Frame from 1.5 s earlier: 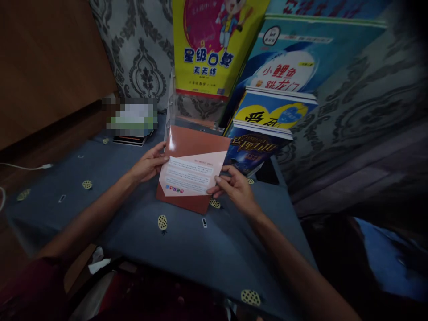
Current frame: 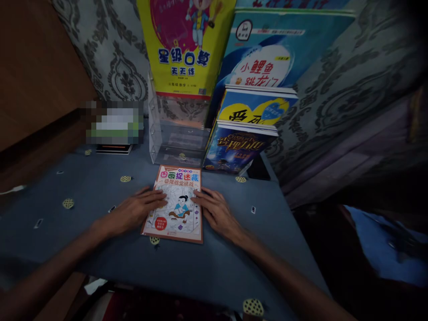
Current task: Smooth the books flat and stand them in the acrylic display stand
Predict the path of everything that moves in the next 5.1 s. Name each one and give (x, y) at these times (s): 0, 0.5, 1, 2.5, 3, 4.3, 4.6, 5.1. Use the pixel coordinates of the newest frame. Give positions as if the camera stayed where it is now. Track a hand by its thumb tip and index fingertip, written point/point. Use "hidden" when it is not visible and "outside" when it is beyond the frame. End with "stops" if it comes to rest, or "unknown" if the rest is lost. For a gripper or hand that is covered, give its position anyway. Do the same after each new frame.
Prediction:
left hand: (153, 209)/(168, 203) (163, 180)/(169, 174) (160, 181)/(169, 175) (165, 176)/(171, 170) (188, 178)/(199, 173) (178, 242)/(197, 241) (160, 182)/(173, 178) (161, 177)/(170, 171)
right hand: (203, 207)/(189, 200) (189, 204)/(182, 197) (165, 182)/(160, 169) (198, 175)/(192, 167) (204, 168)/(196, 163) (193, 183)/(189, 171) (187, 186)/(182, 178) (143, 230)/(137, 220)

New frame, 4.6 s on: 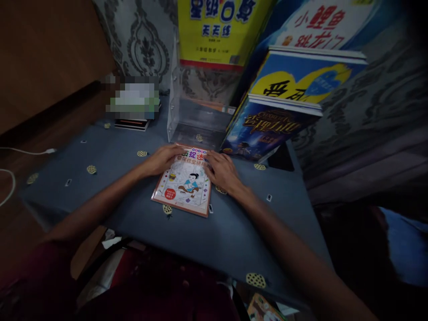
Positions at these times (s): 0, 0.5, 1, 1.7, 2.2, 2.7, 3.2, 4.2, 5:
orange illustrated puzzle book: (186, 179) (186, 177) (184, 180) (168, 192) (172, 189) (172, 189) (165, 191) (171, 176) (169, 176)
left hand: (176, 160)/(189, 157) (176, 156)/(185, 151) (176, 156)/(184, 151) (204, 197)/(202, 182) (207, 193)/(206, 188) (207, 196)/(205, 189) (183, 183)/(186, 172) (188, 169)/(196, 163) (181, 215)/(191, 184)
right hand: (202, 167)/(198, 159) (158, 201)/(152, 192) (189, 198)/(185, 187) (194, 216)/(187, 222) (242, 172)/(223, 176) (229, 179)/(216, 182) (204, 195)/(200, 183) (198, 167)/(197, 156) (187, 183)/(193, 160)

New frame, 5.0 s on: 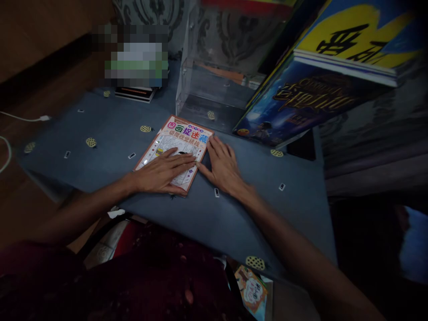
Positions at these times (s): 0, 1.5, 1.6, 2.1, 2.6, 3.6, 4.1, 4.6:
orange illustrated puzzle book: (175, 155) (174, 158) (175, 158) (174, 157) (175, 156) (176, 155) (187, 146) (200, 159)
left hand: (186, 196)/(199, 165) (149, 144)/(160, 133) (151, 145)/(160, 133) (153, 146)/(161, 137) (153, 146)/(161, 137) (167, 135)/(165, 137) (174, 130)/(177, 127) (178, 147)/(185, 140)
right hand: (194, 163)/(203, 140) (155, 160)/(146, 154) (166, 154)/(159, 145) (187, 162)/(193, 139) (184, 191)/(176, 180) (184, 197)/(179, 193) (208, 166)/(213, 157) (231, 160)/(225, 152)

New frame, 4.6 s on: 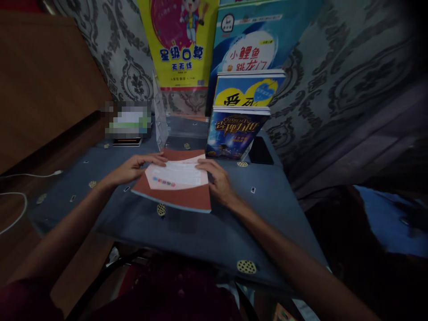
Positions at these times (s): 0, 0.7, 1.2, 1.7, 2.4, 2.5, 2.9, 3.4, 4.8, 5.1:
orange illustrated puzzle book: (177, 178) (176, 192) (175, 191) (176, 188) (175, 189) (174, 189) (175, 188) (173, 194) (176, 210) (175, 176)
left hand: (157, 172)/(164, 167) (156, 182)/(167, 179) (164, 173)/(169, 166) (171, 178)/(181, 173) (178, 220)/(199, 223) (178, 220)/(198, 223) (158, 194)/(168, 186) (151, 198)/(160, 188) (140, 218)/(155, 207) (136, 170)/(158, 168)
right hand: (199, 175)/(193, 170) (192, 184)/(183, 182) (182, 176)/(180, 166) (195, 174)/(190, 165) (191, 187)/(189, 171) (191, 194)/(189, 176) (190, 218)/(184, 199) (191, 229)/(184, 209) unknown

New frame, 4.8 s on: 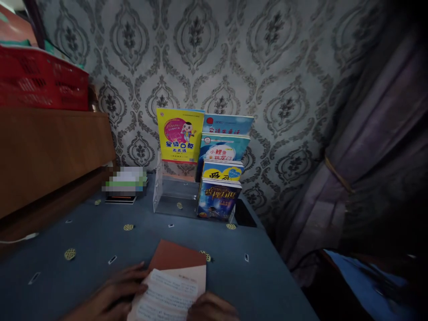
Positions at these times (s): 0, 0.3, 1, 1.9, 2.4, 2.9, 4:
orange illustrated puzzle book: (170, 290) (174, 242) (187, 231) (189, 245) (186, 251) (190, 248) (176, 265)
left hand: (125, 306)/(145, 287) (136, 235)/(154, 232) (171, 202)/(179, 205) (171, 223)/(187, 230) (176, 233)/(184, 238) unknown

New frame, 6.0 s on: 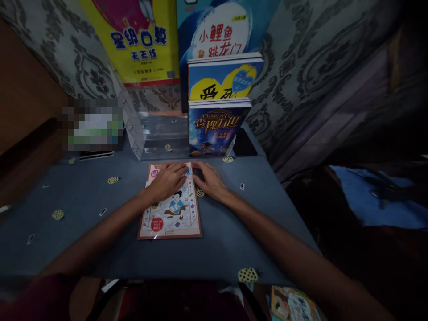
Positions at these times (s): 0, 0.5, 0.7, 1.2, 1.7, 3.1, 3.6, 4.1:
left hand: (184, 177)/(189, 170) (182, 176)/(186, 168) (161, 175)/(164, 167) (187, 195)/(196, 189) (190, 233)/(206, 224) (152, 180)/(156, 169) stops
right hand: (193, 176)/(188, 164) (193, 176)/(187, 166) (193, 176)/(187, 168) (197, 173)/(187, 165) (191, 176)/(187, 167) (114, 292)/(111, 270) unknown

